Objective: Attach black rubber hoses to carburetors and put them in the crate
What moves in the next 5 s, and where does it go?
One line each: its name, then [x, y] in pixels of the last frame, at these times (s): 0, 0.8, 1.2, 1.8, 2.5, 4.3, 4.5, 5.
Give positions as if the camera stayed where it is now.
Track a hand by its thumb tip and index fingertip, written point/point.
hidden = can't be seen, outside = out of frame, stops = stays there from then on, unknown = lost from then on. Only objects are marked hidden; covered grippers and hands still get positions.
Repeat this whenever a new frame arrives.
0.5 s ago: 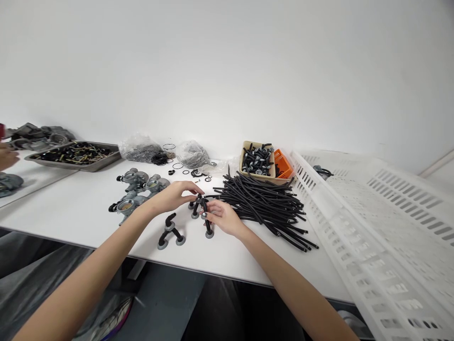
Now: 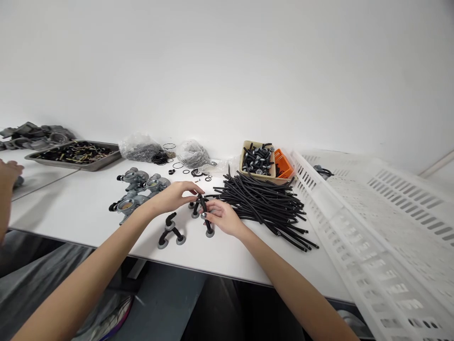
grey metal carburetor: [130, 206] [130, 206] [130, 206] [130, 206] [130, 206] hidden [285, 282] [283, 255]
left hand: [200, 196]/[203, 194] [198, 227]/[198, 222] [210, 237]/[204, 237] stops
right hand: [200, 215]/[203, 208] [200, 215]/[203, 208] [201, 215]/[204, 208] [201, 215]/[203, 208] [203, 215]/[203, 207] [304, 263]/[296, 262] [301, 219]/[294, 220] [265, 167]/[261, 165]

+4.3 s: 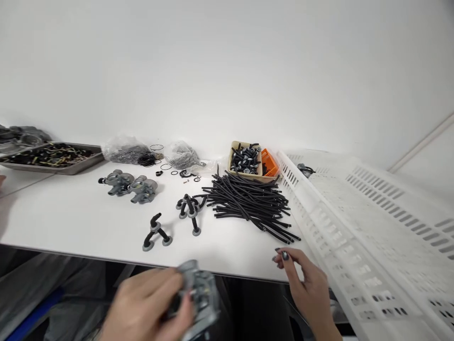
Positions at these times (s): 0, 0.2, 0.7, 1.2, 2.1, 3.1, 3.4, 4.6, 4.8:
grey metal carburetor: hidden [249, 264] [257, 249] [253, 250] [250, 236] stops
metal cap with curved black rubber hose: hidden hidden hidden hidden [267, 213] [268, 226] stops
right hand: [284, 254]/[277, 254] [281, 213]/[275, 215] [252, 166]/[248, 165] [250, 163]/[248, 163] [261, 214]/[259, 207] [263, 226]/[263, 222] [262, 227]/[263, 222] [264, 230]/[261, 225] [264, 228]/[260, 225]

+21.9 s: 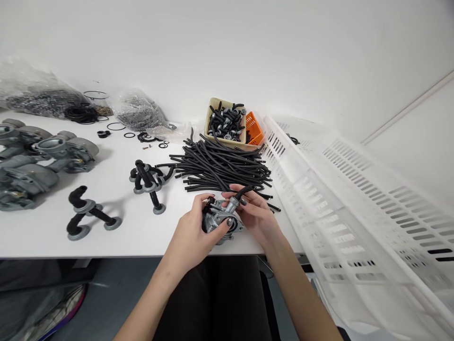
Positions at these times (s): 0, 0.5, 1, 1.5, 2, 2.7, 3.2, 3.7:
right hand: [240, 200]/[232, 186] [232, 202]/[231, 197] [238, 203]/[233, 188] [234, 203]/[231, 186] [237, 202]/[236, 180] [239, 202]/[234, 178] [232, 206]/[231, 182] [235, 205]/[235, 179]

